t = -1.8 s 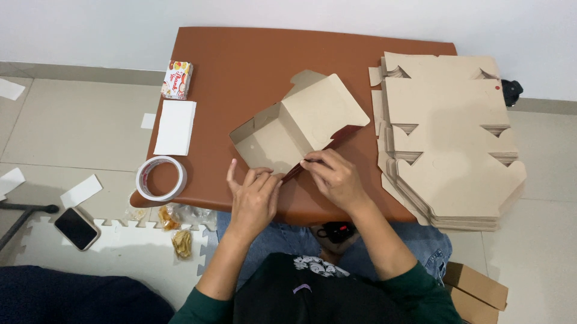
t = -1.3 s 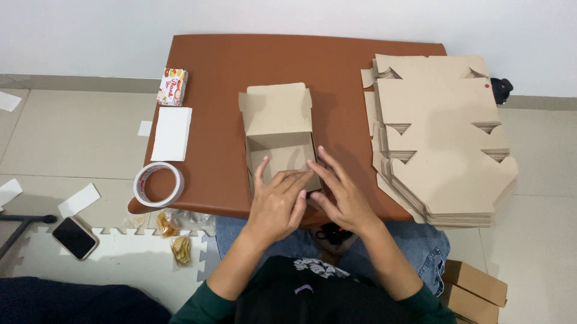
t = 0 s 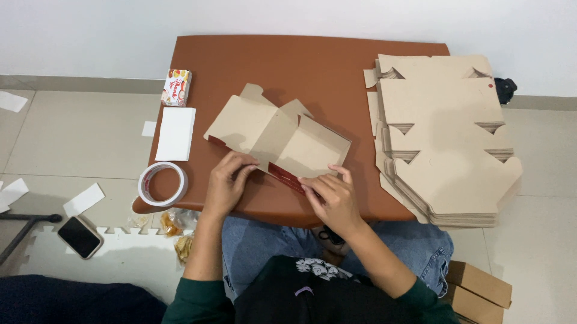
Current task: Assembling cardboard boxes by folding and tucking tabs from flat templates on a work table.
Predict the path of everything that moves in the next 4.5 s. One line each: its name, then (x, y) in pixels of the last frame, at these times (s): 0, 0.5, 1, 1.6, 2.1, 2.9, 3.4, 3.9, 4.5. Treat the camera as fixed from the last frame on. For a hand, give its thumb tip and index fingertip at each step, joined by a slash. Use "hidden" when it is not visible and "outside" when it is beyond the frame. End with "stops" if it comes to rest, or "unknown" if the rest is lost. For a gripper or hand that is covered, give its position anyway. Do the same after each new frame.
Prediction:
folded cardboard box with floral lid: (278, 140) (279, 140) (302, 136) (308, 134) (305, 133) (306, 133) (300, 139) stops
left hand: (255, 165)/(258, 164) (271, 168)/(276, 166) (282, 177)/(288, 158) (280, 186)/(287, 182) (299, 179)/(301, 174) (301, 181)/(303, 177) (289, 178)/(291, 170) (261, 71)/(258, 89) (252, 102)/(253, 95)
right hand: (304, 185)/(300, 182) (302, 185)/(297, 182) (284, 200)/(283, 183) (351, 159)/(343, 159) (330, 165)/(324, 166) (317, 170)/(311, 173) (331, 164)/(320, 166) (356, 88)/(351, 99) (346, 82)/(339, 90)

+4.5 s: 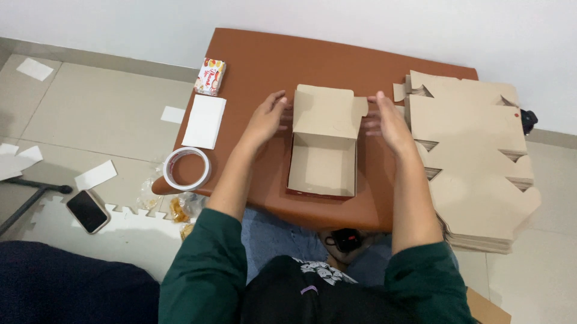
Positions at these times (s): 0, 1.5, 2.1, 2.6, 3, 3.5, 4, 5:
white paper napkin: (205, 121) (204, 121) (236, 181) (333, 161) (324, 164) (320, 171) stops
left hand: (284, 101)/(285, 95) (185, 173)/(172, 157) (228, 177)/(225, 168) (305, 160)/(309, 144) (293, 163)/(302, 162) (295, 165)/(298, 162) (294, 85)/(285, 89) (297, 129)/(295, 107)
right hand: (379, 94)/(368, 100) (211, 143)/(211, 144) (277, 186)/(276, 183) (357, 172)/(353, 169) (338, 167)/(339, 172) (338, 172)/(338, 173) (391, 89)/(379, 99) (369, 129)/(376, 100)

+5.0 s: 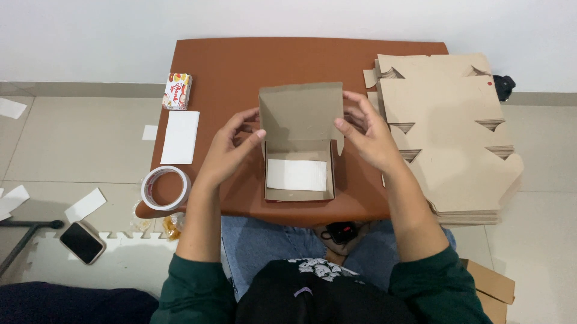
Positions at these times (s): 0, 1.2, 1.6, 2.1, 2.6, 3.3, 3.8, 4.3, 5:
folded cardboard box with floral lid: (300, 144) (301, 164) (303, 164) (304, 166) (305, 169) (303, 162) stops
left hand: (263, 133)/(259, 110) (262, 188)/(266, 152) (264, 187)/(269, 152) (266, 190)/(270, 154) (281, 199)/(269, 168) (275, 190)/(280, 185) (270, 192)/(278, 191) (267, 187)/(278, 185) (266, 184)/(276, 182)
right hand: (334, 122)/(339, 92) (337, 179)/(339, 149) (333, 180)/(345, 150) (338, 182)/(341, 153) (333, 199)/(339, 174) (333, 187)/(328, 186) stops

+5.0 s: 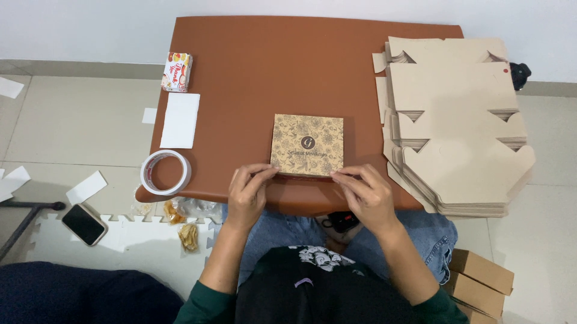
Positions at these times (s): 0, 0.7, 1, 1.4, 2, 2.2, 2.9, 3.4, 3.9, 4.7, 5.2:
folded cardboard box with floral lid: (307, 147) (305, 144) (281, 114) (241, 54) (205, 9) (201, 9) stops
left hand: (268, 171)/(278, 169) (270, 172)/(278, 172) (247, 140)/(251, 141) (208, 76)/(211, 75) (175, 32)/(176, 31) (172, 33)/(173, 31) (188, 41)/(187, 32) (323, 189)/(321, 164) (388, 184)/(396, 172) (408, 166)/(418, 154) (418, 158)/(421, 152)
right hand: (339, 176)/(332, 175) (343, 170)/(331, 167) (321, 137)/(310, 137) (275, 73)/(268, 75) (236, 29)/(228, 30) (233, 30)/(226, 31) (252, 53)/(256, 59) outside outside (457, 204)/(477, 188) (456, 200)/(463, 188)

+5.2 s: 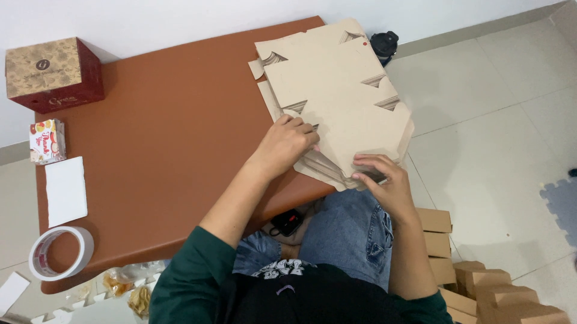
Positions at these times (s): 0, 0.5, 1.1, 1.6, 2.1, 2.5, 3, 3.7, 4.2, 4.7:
stack of flat cardboard templates: (331, 103) (333, 102) (332, 104) (336, 108) (337, 110) (308, 111) (299, 111) (318, 111) (322, 105) (338, 107)
flat cardboard template with red print: (334, 100) (336, 99) (335, 100) (340, 104) (340, 108) (309, 109) (301, 111) (319, 110) (326, 103) (343, 105)
left hand: (312, 148)/(313, 142) (314, 154)/(314, 145) (315, 162)/(313, 139) (274, 49)/(258, 29) (259, 86)/(233, 74) (254, 165)/(241, 169) (239, 163)/(222, 148) (286, 196)/(254, 153) (310, 186)/(284, 151) (310, 191)/(291, 154)
right hand: (351, 175)/(352, 163) (357, 166)/(353, 165) (348, 179)/(348, 166) (379, 162)/(408, 155) (405, 133)/(425, 111) (366, 57)/(359, 40) (365, 81)/(374, 60) (368, 158)/(394, 139) (393, 130)/(407, 120) (406, 138)/(422, 129)

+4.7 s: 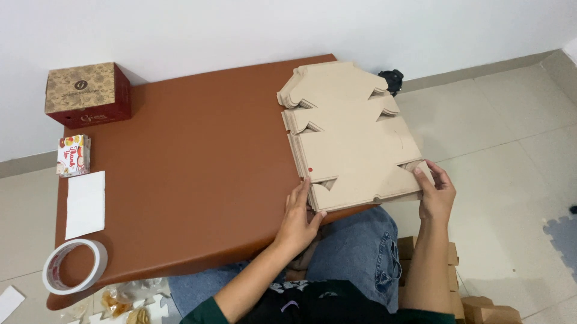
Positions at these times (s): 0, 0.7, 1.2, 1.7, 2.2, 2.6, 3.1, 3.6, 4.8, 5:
flat cardboard template with red print: (354, 134) (353, 132) (362, 134) (224, 173) (219, 172) (217, 172) (218, 171) (228, 196) (229, 187) (226, 187)
left hand: (324, 215)/(306, 178) (347, 211)/(343, 172) (329, 194)/(345, 167) (196, 246)/(211, 224) (185, 229)/(169, 221) (184, 230)/(187, 213) (194, 233)/(186, 207) (182, 269)/(193, 251) (178, 221)/(176, 211) (173, 225)/(175, 213)
right hand: (415, 168)/(430, 160) (433, 163)/(431, 164) (449, 162)/(452, 158) (287, 229)/(283, 205) (267, 209)/(272, 195) (238, 243)/(237, 213) (204, 263)/(207, 220) (297, 238)/(278, 230) (190, 217)/(187, 188) (189, 218)/(182, 190)

